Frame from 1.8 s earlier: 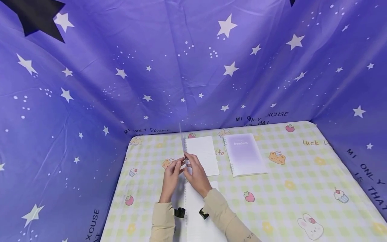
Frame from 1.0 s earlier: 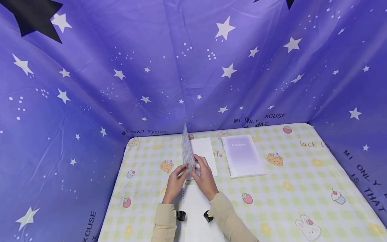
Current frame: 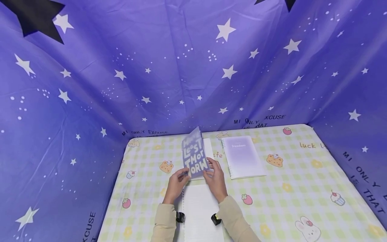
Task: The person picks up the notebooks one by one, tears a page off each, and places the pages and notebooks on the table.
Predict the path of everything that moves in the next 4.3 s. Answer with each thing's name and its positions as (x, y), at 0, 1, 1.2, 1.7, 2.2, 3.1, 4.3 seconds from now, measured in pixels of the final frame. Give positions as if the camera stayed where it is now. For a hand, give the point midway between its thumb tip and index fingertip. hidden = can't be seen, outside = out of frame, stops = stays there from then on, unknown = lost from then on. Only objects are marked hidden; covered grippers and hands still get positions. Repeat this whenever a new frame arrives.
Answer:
left hand: (194, 173) (195, 175) (196, 174) (199, 177) (200, 178) (200, 173) (231, 177)
right hand: (210, 165) (216, 168) (217, 169) (220, 171) (220, 172) (222, 166) (251, 168)

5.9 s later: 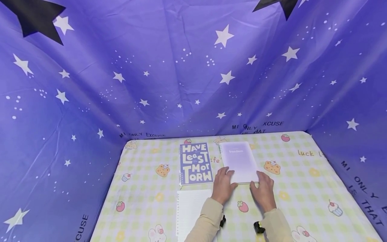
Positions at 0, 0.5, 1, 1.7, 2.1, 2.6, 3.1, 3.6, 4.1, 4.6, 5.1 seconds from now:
right hand: (261, 178) (263, 176) (264, 174) (265, 173) (263, 172) (263, 171) (262, 170) (260, 168) (256, 167) (251, 167) (248, 167)

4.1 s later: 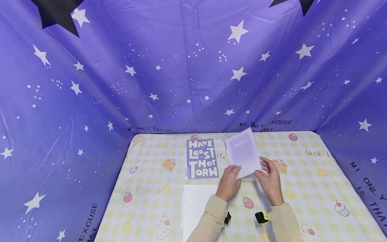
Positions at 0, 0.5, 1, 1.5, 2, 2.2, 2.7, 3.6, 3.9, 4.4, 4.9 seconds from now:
lavender gradient spiral notebook: (245, 156) (245, 156) (245, 156) (245, 156) (245, 157) (245, 157) (245, 158) (242, 159) (241, 159) (239, 158) (237, 159)
left hand: (246, 173) (247, 171) (247, 169) (247, 167) (245, 161) (244, 159) (239, 156) (230, 159) (228, 160) (225, 162) (222, 163)
right hand: (263, 165) (259, 165) (255, 165) (251, 165) (244, 167) (242, 168) (238, 170) (233, 172) (231, 173) (228, 173) (227, 175)

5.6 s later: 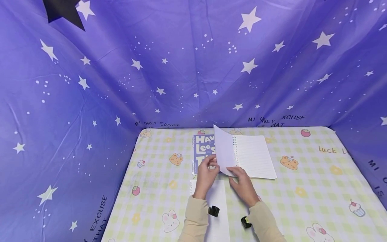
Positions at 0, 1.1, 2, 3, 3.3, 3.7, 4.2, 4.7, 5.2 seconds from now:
left hand: (222, 162) (213, 166) (211, 170) (214, 169) (220, 168) (229, 167) (241, 167) (250, 171) (250, 175)
right hand: (234, 174) (231, 178) (231, 180) (232, 178) (238, 173) (247, 165) (255, 159) (256, 158) (258, 155)

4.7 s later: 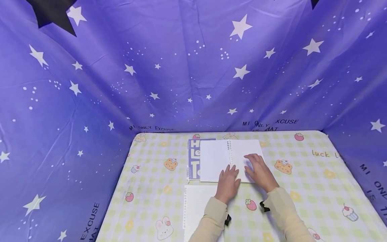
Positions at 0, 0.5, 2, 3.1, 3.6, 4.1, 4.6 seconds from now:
lavender gradient spiral notebook: (232, 161) (232, 164) (232, 168) stops
left hand: (244, 175) (244, 179) (245, 187) stops
right hand: (251, 162) (252, 159) (256, 151) stops

